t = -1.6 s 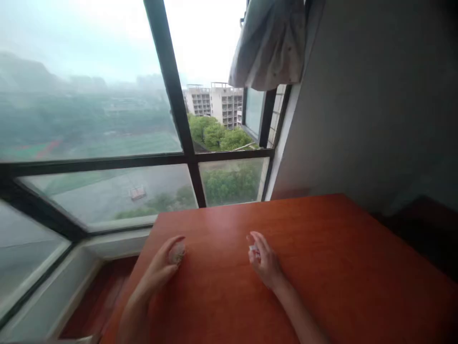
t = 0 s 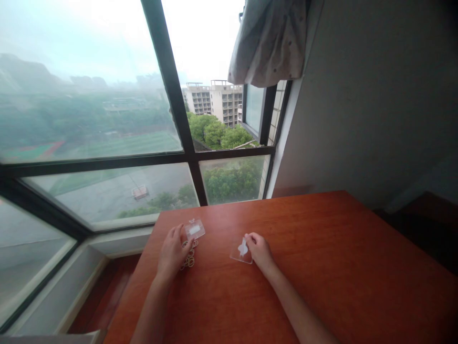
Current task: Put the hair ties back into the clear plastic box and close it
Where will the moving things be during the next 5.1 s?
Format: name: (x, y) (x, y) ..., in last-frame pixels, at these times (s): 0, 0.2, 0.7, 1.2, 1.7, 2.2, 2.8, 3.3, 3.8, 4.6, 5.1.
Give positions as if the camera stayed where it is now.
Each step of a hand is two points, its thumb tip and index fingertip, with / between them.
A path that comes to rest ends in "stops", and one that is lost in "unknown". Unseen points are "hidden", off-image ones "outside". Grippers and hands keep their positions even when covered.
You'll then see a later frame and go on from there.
clear plastic lid: (242, 250) (230, 243) (213, 232) stops
left hand: (191, 237)/(186, 226) (190, 249)/(186, 246) (185, 248)/(187, 244) (174, 248)/(177, 240) (174, 249)/(175, 243) (206, 250)/(208, 250) (232, 255)/(238, 253) (239, 255)/(243, 256) stops
right hand: (245, 234)/(248, 246) (237, 236)/(235, 237) (229, 246)/(225, 238) (249, 246)/(243, 239) (253, 246)/(246, 242) (252, 247)/(246, 243) (252, 247)/(245, 244) (248, 252)/(241, 251) stops

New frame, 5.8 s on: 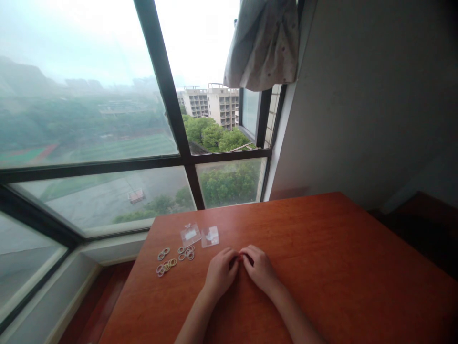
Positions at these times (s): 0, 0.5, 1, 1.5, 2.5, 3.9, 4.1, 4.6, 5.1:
bunch of small hair ties: (175, 260) (175, 260) (175, 260) (175, 260) (175, 260) (175, 260) (175, 260) (180, 257) (187, 250)
left hand: (236, 261)/(242, 261) (236, 260)/(241, 261) (236, 260)/(241, 261) (236, 260)/(241, 261) (236, 260)/(241, 260) (236, 261)/(241, 260) (234, 257)/(239, 257) (167, 246)/(165, 244) (192, 246)/(192, 235)
right hand: (246, 256)/(239, 257) (246, 256)/(239, 257) (245, 256)/(239, 257) (245, 256)/(239, 257) (245, 256)/(239, 257) (245, 256)/(239, 257) (245, 256)/(239, 257) (242, 249)/(236, 248) (216, 244)/(213, 241)

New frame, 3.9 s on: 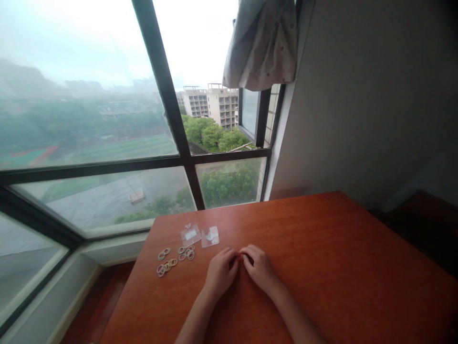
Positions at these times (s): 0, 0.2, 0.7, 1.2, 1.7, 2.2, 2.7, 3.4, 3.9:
clear plastic box: (190, 235) (190, 235) (190, 235) (193, 235) (224, 245) (233, 251) (232, 252) (230, 248) (230, 248)
clear plastic lid: (210, 237) (210, 237) (210, 237) (210, 237) (241, 243) (250, 245) stops
bunch of small hair ties: (175, 260) (175, 260) (180, 256) (187, 250) (222, 265) (231, 273) (230, 275) (230, 275) (234, 272)
left hand: (236, 260)/(242, 260) (234, 257)/(239, 257) (167, 246)/(165, 244) (192, 246)/(192, 235) (223, 266)/(226, 252) (228, 277)/(227, 253) (226, 265)/(230, 264) (218, 261)/(220, 247) (230, 279)/(233, 269)
right hand: (246, 256)/(239, 257) (246, 255)/(239, 257) (242, 249)/(236, 248) (216, 244)/(213, 241) (250, 250)/(245, 251) (258, 253)/(255, 255) (256, 256)/(253, 255) (256, 257)/(250, 253) (246, 268)/(240, 263)

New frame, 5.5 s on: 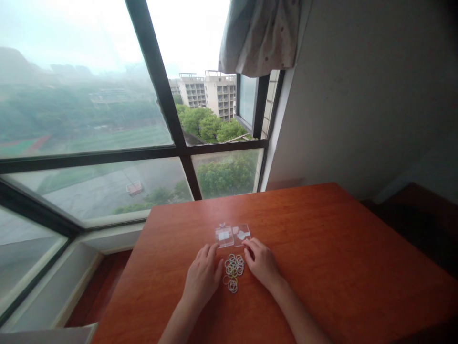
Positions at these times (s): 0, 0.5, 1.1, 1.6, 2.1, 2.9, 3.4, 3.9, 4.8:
small pale hair tie: hidden hidden hidden hidden hidden hidden (241, 256) (237, 248) (219, 232)
left hand: (220, 261)/(221, 248) (234, 278)/(236, 266) (229, 266)/(234, 255) (230, 279)/(232, 265) (227, 280)/(232, 267) (226, 253)/(230, 253) (227, 253)/(230, 252) (231, 252)/(233, 256) (218, 235)/(219, 237)
right hand: (248, 250)/(241, 246) (244, 260)/(239, 261) (244, 258)/(239, 260) (244, 258)/(239, 259) (243, 263)/(239, 264) (242, 269)/(241, 270) (242, 256)/(243, 258) (243, 254)/(244, 258) (244, 265)/(243, 266)

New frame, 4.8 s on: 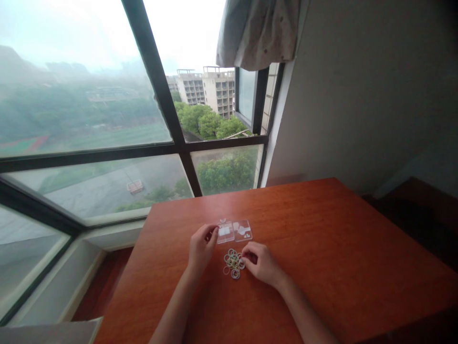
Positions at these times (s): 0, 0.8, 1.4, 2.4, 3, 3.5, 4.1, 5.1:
small pale hair tie: hidden (242, 258) (243, 251) (217, 226) hidden hidden hidden hidden
small pale hair tie: hidden hidden hidden hidden hidden (240, 263) (242, 250) (218, 226)
left hand: (218, 231)/(219, 232) (226, 241)/(228, 243) (240, 254)/(243, 256) (215, 228)/(216, 229) (222, 242)/(225, 243) (223, 243)/(226, 244) (241, 253)/(242, 256) (216, 227)/(216, 231)
right hand: (244, 260)/(244, 261) (244, 257)/(245, 259) (245, 251)/(248, 256) (244, 263)/(242, 262) (245, 264)/(243, 264) (243, 263)/(243, 265) (246, 249)/(247, 254) (244, 252)/(244, 256)

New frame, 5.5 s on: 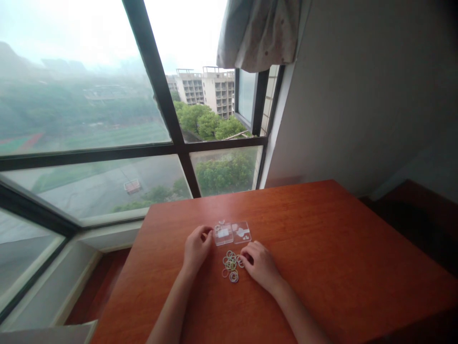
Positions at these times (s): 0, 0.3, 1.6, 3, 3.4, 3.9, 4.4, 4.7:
small pale hair tie: hidden hidden (241, 258) (238, 251) (239, 246) (216, 229) stops
left hand: (213, 232)/(214, 233) (213, 235)/(214, 235) (215, 232)/(215, 234) (223, 241)/(225, 241) (237, 252)/(238, 254) (214, 230)/(213, 233) (215, 228)/(216, 229) (216, 229)/(216, 230)
right hand: (243, 256)/(243, 261) (244, 254)/(245, 258) (243, 254)/(243, 258) (241, 248)/(240, 252) (242, 248)/(242, 253) (241, 250)/(240, 254) stops

